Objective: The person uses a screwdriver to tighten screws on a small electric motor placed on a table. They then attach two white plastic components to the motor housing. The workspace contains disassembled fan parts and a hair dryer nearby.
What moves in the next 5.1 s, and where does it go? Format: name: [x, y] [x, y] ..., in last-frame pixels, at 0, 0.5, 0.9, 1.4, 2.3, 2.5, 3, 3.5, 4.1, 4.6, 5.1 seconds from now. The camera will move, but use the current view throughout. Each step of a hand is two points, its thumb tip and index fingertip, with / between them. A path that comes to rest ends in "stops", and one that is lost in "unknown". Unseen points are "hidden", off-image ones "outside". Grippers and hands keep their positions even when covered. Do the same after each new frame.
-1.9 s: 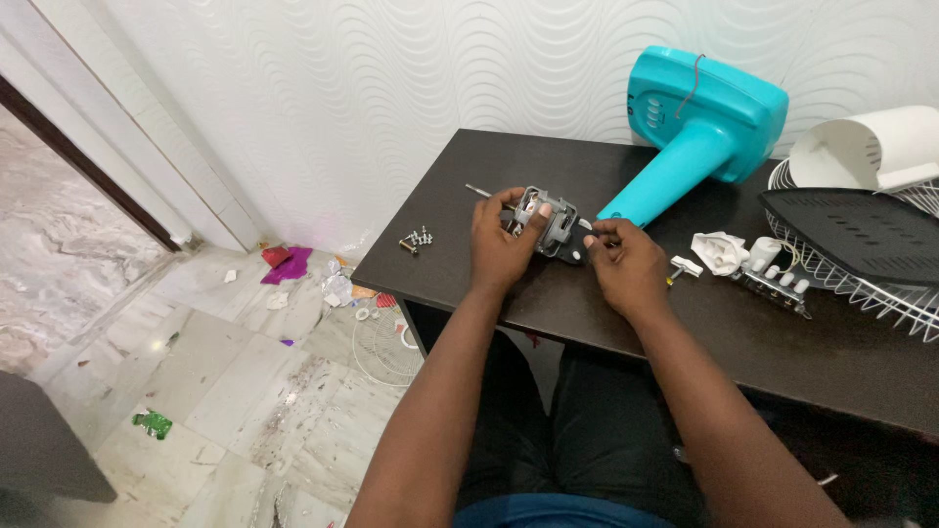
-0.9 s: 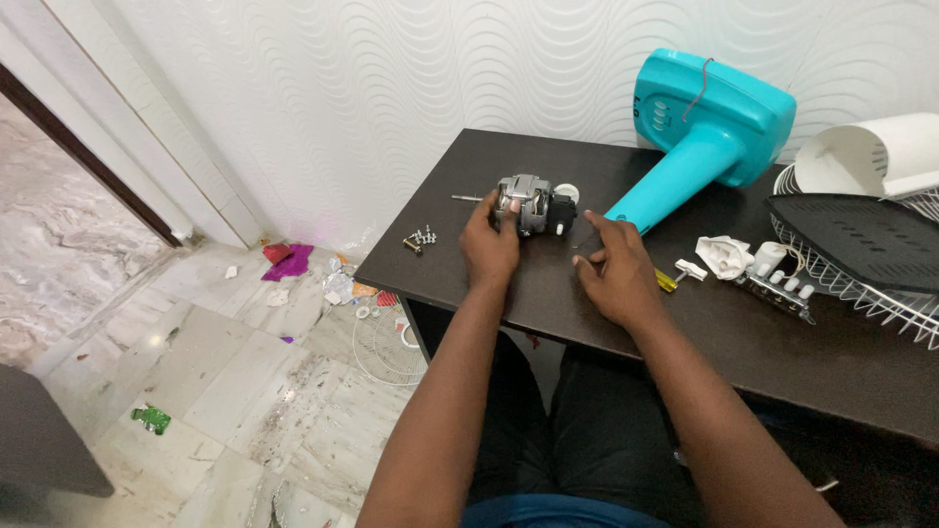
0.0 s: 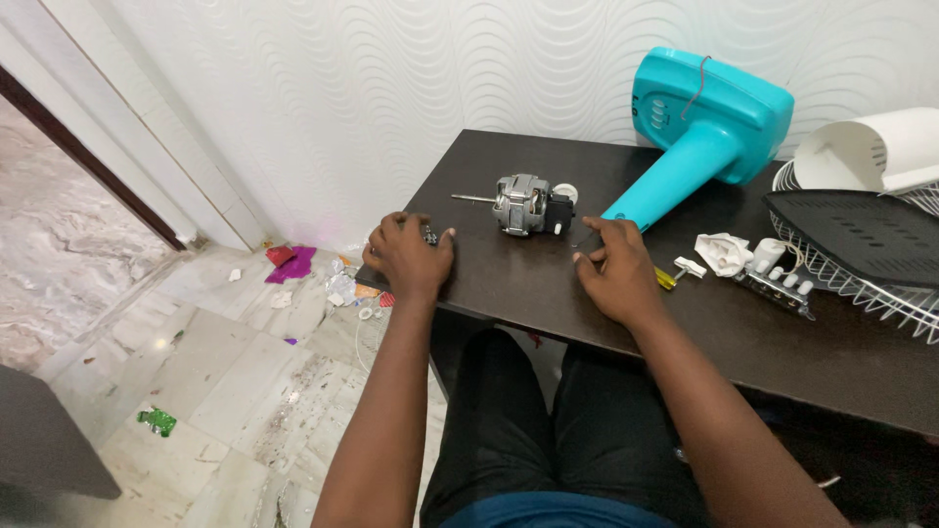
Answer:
small grey electric motor: [528, 205] [528, 205] [528, 205] [528, 205] [528, 205] [528, 205] [528, 205] [532, 202] [531, 203] [555, 216] [561, 222]
small metal screw: hidden hidden hidden hidden hidden hidden [559, 261] [575, 245] [583, 238] [601, 226] [608, 221]
left hand: [449, 238]/[426, 225] [445, 234]/[428, 231] [447, 231]/[434, 235] [476, 232]/[462, 230] [555, 255]/[550, 249] [550, 251]/[553, 242] [553, 259]/[556, 242] [526, 222]/[499, 197] [543, 235]/[496, 177] [561, 247]/[527, 185] [565, 253]/[542, 189]
right hand: [579, 259]/[587, 220] [578, 258]/[583, 226] [577, 257]/[581, 233] [576, 257]/[581, 232] [576, 264]/[574, 253] [571, 267]/[570, 249] [559, 272]/[564, 261] [576, 250]/[585, 247] [583, 245]/[590, 242] [601, 231]/[609, 230] [611, 230]/[617, 232]

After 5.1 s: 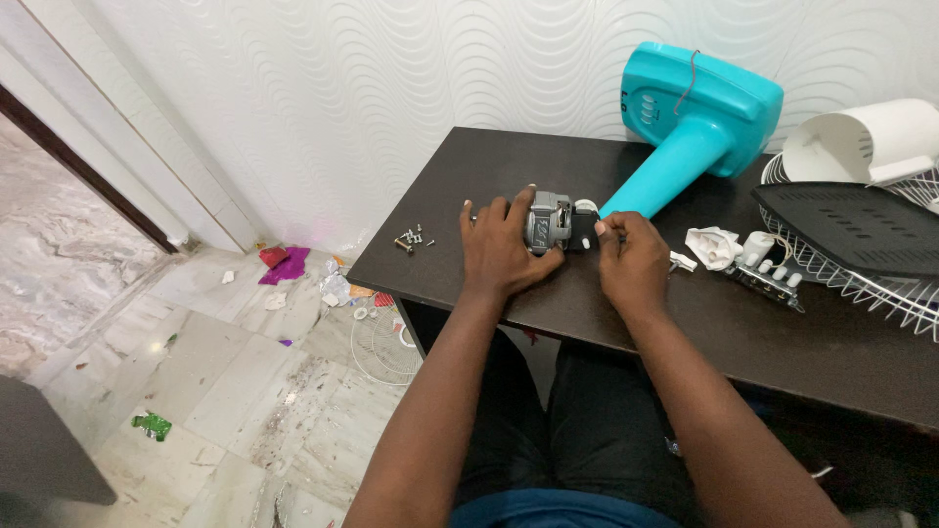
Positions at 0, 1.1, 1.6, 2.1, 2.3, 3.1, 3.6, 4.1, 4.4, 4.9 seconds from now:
small grey electric motor: [550, 220] [525, 204] [520, 202] [533, 208] stops
small metal screw: [597, 217] [561, 187] [561, 187] hidden hidden hidden hidden hidden hidden hidden
left hand: [556, 251]/[530, 187] [536, 231]/[496, 179] [533, 229]/[491, 178] [543, 237]/[507, 185] stops
right hand: [600, 226]/[607, 228] [609, 250]/[629, 231] [587, 242]/[593, 230] [594, 237]/[600, 218] [595, 235]/[600, 217] [593, 231]/[600, 217] [595, 237]/[608, 220] [600, 224]/[618, 238] stops

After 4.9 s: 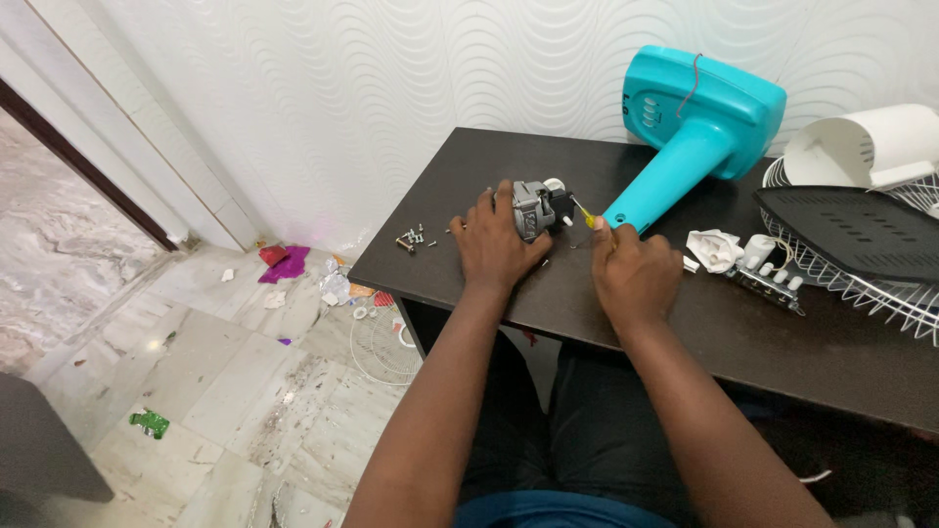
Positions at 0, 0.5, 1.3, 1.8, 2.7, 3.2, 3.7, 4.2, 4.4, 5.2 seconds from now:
yellow-handled screwdriver: [591, 220] [597, 224] [592, 223] [585, 247] [574, 258] [576, 264] [567, 277] hidden hidden hidden
small metal screw: [544, 263] [544, 263] [544, 263] [544, 263] [544, 263] [544, 263] [545, 263] [556, 255] [560, 252] [577, 239]
left hand: [546, 239]/[503, 181] [545, 237]/[504, 181] [544, 239]/[503, 183] [534, 225]/[488, 179] [543, 234]/[505, 178] [551, 237]/[508, 177] [549, 238]/[508, 179] [552, 240]/[514, 181] [558, 235]/[515, 184] [564, 229]/[517, 193]
right hand: [596, 228]/[617, 244] [592, 227]/[619, 237] [598, 227]/[620, 245] [574, 246]/[585, 238] [571, 263]/[565, 247] [558, 271]/[571, 252] [557, 282]/[549, 263] [566, 266]/[568, 261] [568, 263]/[569, 258] [582, 244]/[588, 237]

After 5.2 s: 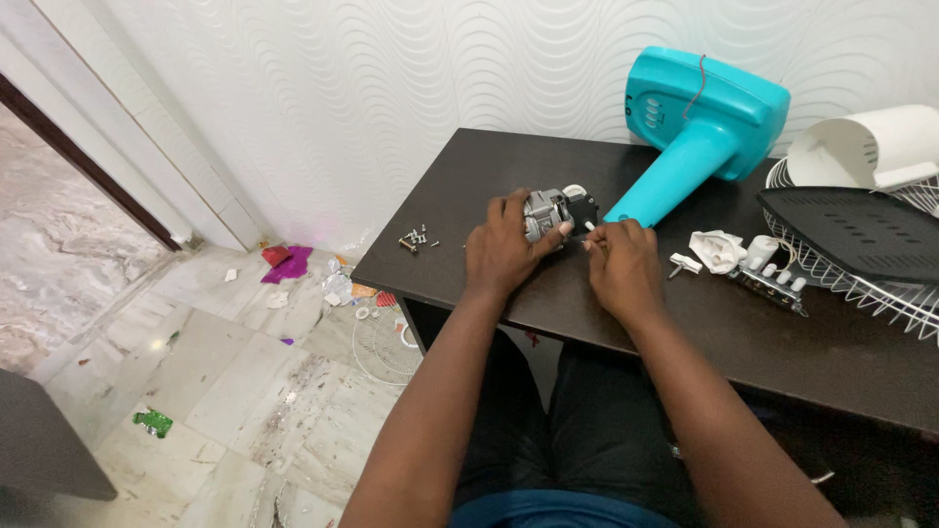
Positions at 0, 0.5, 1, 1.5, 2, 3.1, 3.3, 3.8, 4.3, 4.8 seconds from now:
small grey electric motor: [552, 216] [556, 221] [558, 224] [551, 215] [535, 205] stops
left hand: [569, 231]/[522, 194] [562, 219]/[528, 196] [564, 223]/[532, 199] [557, 216]/[521, 193] [545, 210]/[505, 182] stops

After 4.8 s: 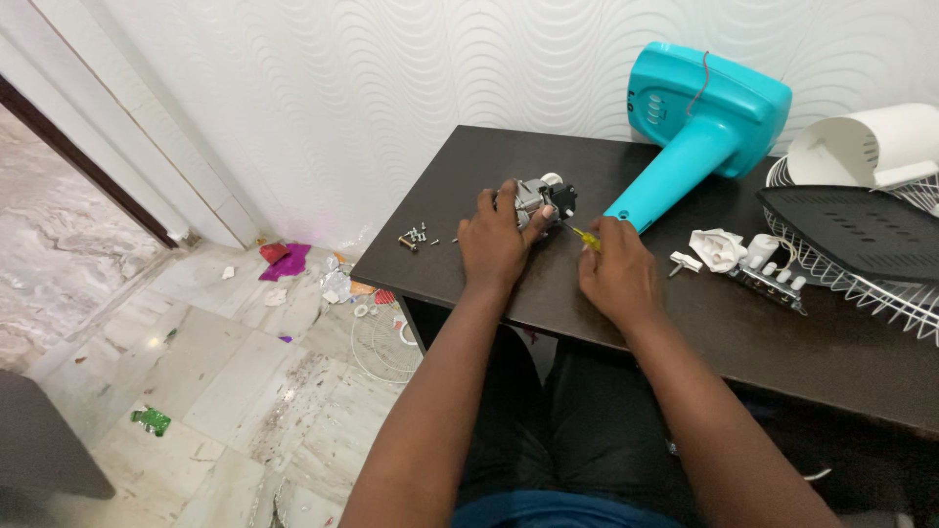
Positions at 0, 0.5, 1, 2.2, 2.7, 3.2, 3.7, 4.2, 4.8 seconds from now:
right hand: [587, 249]/[595, 227] [589, 241]/[596, 230] [584, 242]/[596, 225] [585, 239]/[596, 219] [588, 249]/[593, 231] [580, 250]/[593, 241] [578, 245]/[593, 246] [580, 258]/[598, 237] [582, 257]/[601, 238]

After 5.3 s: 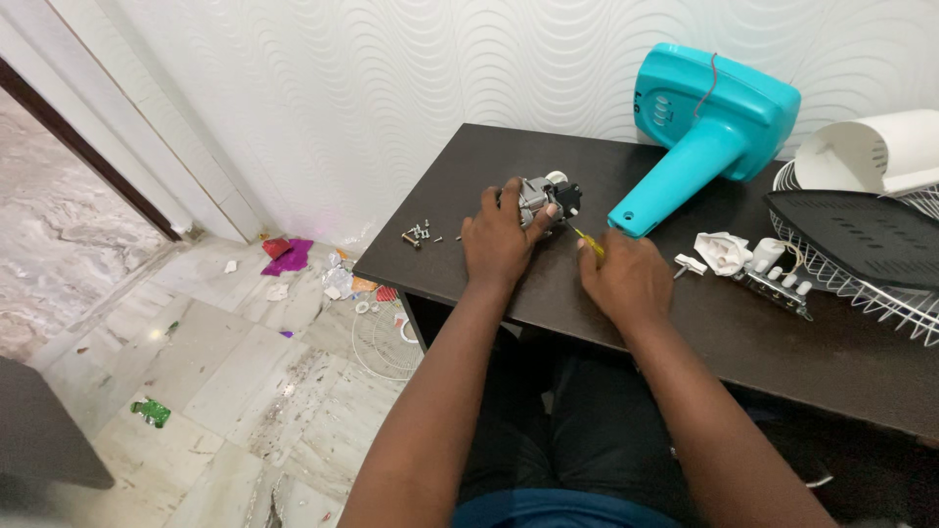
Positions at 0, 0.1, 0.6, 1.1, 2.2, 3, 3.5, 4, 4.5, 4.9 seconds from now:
right hand: [584, 245]/[606, 249] [587, 254]/[607, 238] [587, 251]/[608, 245] [584, 245]/[603, 246] [586, 249]/[603, 242] [587, 240]/[606, 244] [597, 241]/[606, 223] [590, 244]/[606, 234] [590, 243]/[609, 228] [589, 243]/[605, 238]

